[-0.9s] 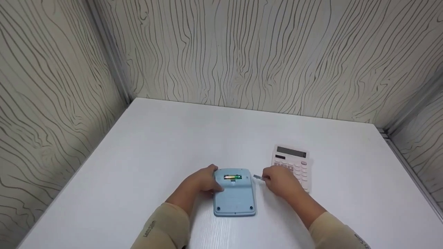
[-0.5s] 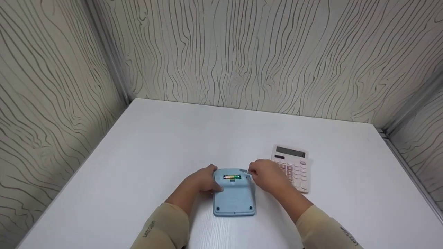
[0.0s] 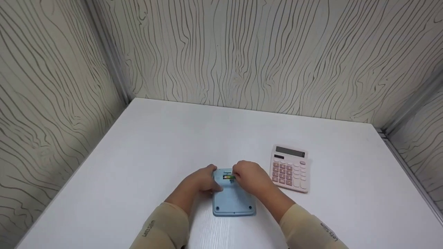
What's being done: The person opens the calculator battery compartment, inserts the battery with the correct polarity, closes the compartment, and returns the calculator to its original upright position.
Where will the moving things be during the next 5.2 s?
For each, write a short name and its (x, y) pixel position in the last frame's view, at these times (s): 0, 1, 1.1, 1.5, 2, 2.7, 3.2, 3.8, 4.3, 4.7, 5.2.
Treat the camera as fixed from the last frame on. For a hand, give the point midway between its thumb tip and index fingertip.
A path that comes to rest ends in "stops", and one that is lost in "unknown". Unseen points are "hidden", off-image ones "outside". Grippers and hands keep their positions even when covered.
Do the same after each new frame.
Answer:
light blue calculator: (233, 192) (233, 192) (233, 192) (233, 192) (233, 192) (233, 192) (233, 192) (233, 189) (231, 176) (228, 173) (232, 172)
small light blue battery cover: (230, 174) (229, 178) (229, 178) (229, 178) (232, 178) (232, 178) (232, 178) (232, 174) (230, 160) (227, 155) hidden
left hand: (225, 184) (224, 184) (225, 184) (225, 184) (225, 184) (225, 184) (225, 184) (227, 179) (229, 164) (229, 158) (234, 158)
right hand: (240, 182) (236, 186) (236, 186) (237, 187) (241, 185) (252, 185) (252, 187) (252, 184) (247, 174) (240, 175) (236, 171)

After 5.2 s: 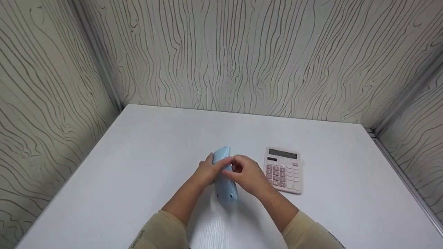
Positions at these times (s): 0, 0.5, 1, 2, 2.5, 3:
light blue calculator: (225, 176) (229, 169) (231, 168) (231, 166) (224, 171) (222, 180)
left hand: (227, 161) (230, 158) (228, 154) (219, 155) (211, 164) (209, 176)
right hand: (229, 175) (241, 171) (243, 182) (251, 177) (248, 178) (246, 187)

